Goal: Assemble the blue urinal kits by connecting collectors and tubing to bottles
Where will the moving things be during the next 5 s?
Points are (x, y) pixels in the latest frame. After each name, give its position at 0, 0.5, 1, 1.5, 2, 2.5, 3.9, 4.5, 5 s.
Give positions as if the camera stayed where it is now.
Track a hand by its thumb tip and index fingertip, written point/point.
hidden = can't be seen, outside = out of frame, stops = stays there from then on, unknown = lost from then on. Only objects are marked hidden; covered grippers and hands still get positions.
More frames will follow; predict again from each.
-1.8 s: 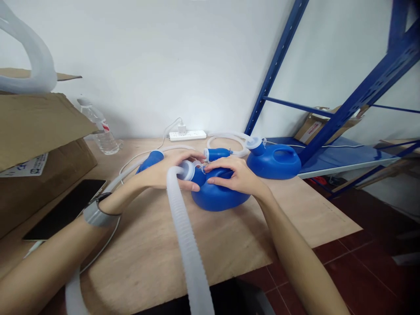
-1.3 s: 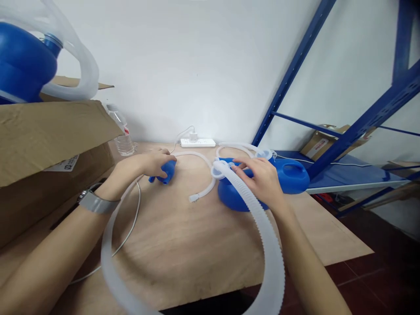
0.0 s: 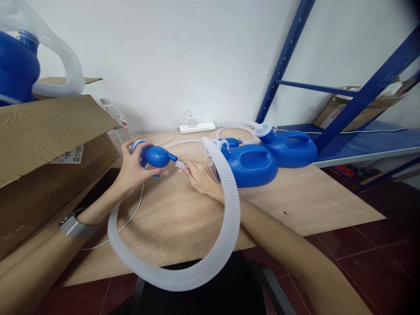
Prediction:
blue collector with handle: (154, 157) (147, 162) (147, 163) (148, 163) (149, 167) (149, 168) (145, 174) (142, 181) (142, 182)
white corrugated tube with cap: (230, 227) (255, 227) (260, 227) (262, 227) (262, 225) (263, 226) (260, 227) (262, 229) (264, 228)
left hand: (164, 169)/(150, 145) (161, 174)/(147, 150) (161, 175)/(147, 151) (132, 152)/(128, 149) (132, 155)/(134, 154) (132, 156)/(134, 153) (123, 163)/(133, 163) (122, 179)/(129, 169) (121, 183)/(119, 167)
right hand: (184, 169)/(183, 167) (184, 168)/(182, 168) (183, 169)/(182, 168) (185, 169)/(183, 168) (187, 169)/(182, 166) (189, 171)/(182, 165) (179, 177)/(183, 172) (177, 182)/(184, 179) (175, 181)/(180, 174)

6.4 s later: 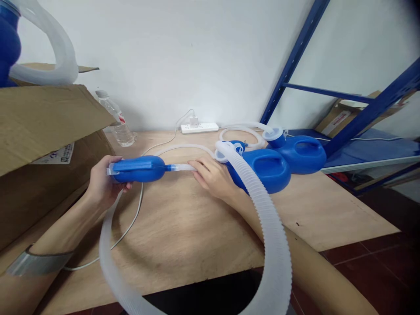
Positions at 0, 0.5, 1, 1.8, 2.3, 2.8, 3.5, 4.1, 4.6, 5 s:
blue collector with handle: (139, 170) hidden hidden (145, 183) (144, 192) (147, 191) (150, 174) (145, 179) (141, 183) (140, 187)
white corrugated tube with cap: (277, 243) (272, 244) (274, 245) (275, 245) (274, 245) (278, 244) (260, 244) (261, 244) stops
right hand: (194, 170)/(186, 163) (183, 178)/(188, 172) (182, 183)/(189, 178) (181, 185)/(184, 178) (182, 185)/(186, 182) (182, 184)/(185, 181) (186, 173)/(186, 166) (183, 180)/(189, 178) (182, 184)/(185, 179) (181, 186)/(182, 180)

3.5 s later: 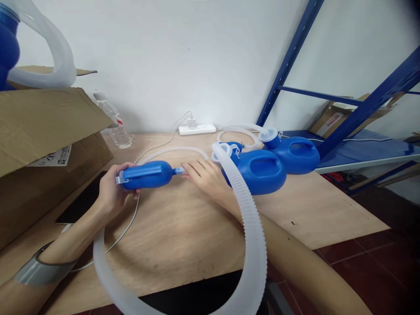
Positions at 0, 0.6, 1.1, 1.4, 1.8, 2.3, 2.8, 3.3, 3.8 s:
blue collector with handle: (148, 175) (143, 180) (139, 185) (138, 188) (140, 185) (139, 182) (138, 178) (143, 188) (146, 185)
white corrugated tube with cap: (257, 243) (257, 243) (259, 242) (259, 242) (263, 240) (261, 239) (263, 242) (267, 243) (268, 244)
left hand: (130, 165)/(137, 170) (122, 164)/(131, 173) (113, 170)/(125, 174) (111, 180)/(123, 175) (113, 181)/(123, 174) unknown
right hand: (184, 174)/(183, 168) (180, 182)/(187, 179) (179, 185)/(182, 180) (179, 187)/(180, 181) (177, 183)/(177, 180) (192, 172)/(184, 159) (186, 171)/(185, 167) (181, 171)/(175, 175) (178, 178)/(176, 170)

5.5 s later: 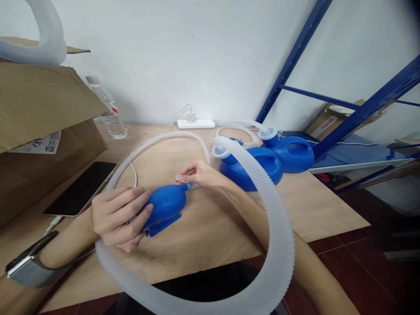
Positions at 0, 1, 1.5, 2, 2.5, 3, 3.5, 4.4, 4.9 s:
blue urinal bottle: (260, 166) (260, 166) (260, 166) (260, 166) (260, 166) (260, 166) (260, 166) (253, 171) (238, 178)
blue collector with handle: (159, 206) (160, 198) (163, 197) (159, 192) (146, 173) (149, 169) (155, 161) (161, 161) (164, 161)
white corrugated tube with cap: (282, 238) (267, 239) (263, 239) (257, 238) (253, 237) (245, 236) (260, 234) (260, 234) (222, 230)
left hand: (148, 220)/(152, 200) (141, 211)/(150, 197) (142, 210)/(151, 200) (139, 202)/(147, 193) (125, 169)/(131, 163) (130, 157)/(138, 160) (147, 158)/(142, 153) (150, 166)/(149, 150) (152, 172)/(153, 154)
right hand: (173, 184)/(177, 181) (175, 176)/(177, 180) (177, 175)/(181, 177) (178, 170)/(181, 175) (182, 167)/(176, 162) (185, 166)/(182, 163) (190, 169)/(184, 151) (255, 163)/(250, 146) (236, 164)/(233, 153)

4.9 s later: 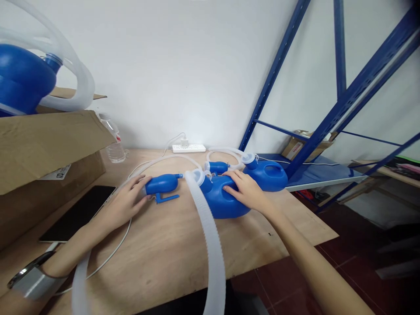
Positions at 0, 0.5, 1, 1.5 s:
blue urinal bottle: (226, 197) (194, 211) (184, 205) (185, 197)
blue collector with handle: (161, 184) (165, 182) (153, 168) (169, 159)
white corrugated tube with cap: (213, 245) (133, 256) (92, 253) (145, 246)
left hand: (151, 194)/(152, 178) (148, 194)/(154, 178) (144, 178)/(139, 164) (159, 158)/(157, 147)
right hand: (224, 185)/(221, 176) (195, 202)/(186, 194) (184, 191)/(164, 162) (188, 183)/(175, 150)

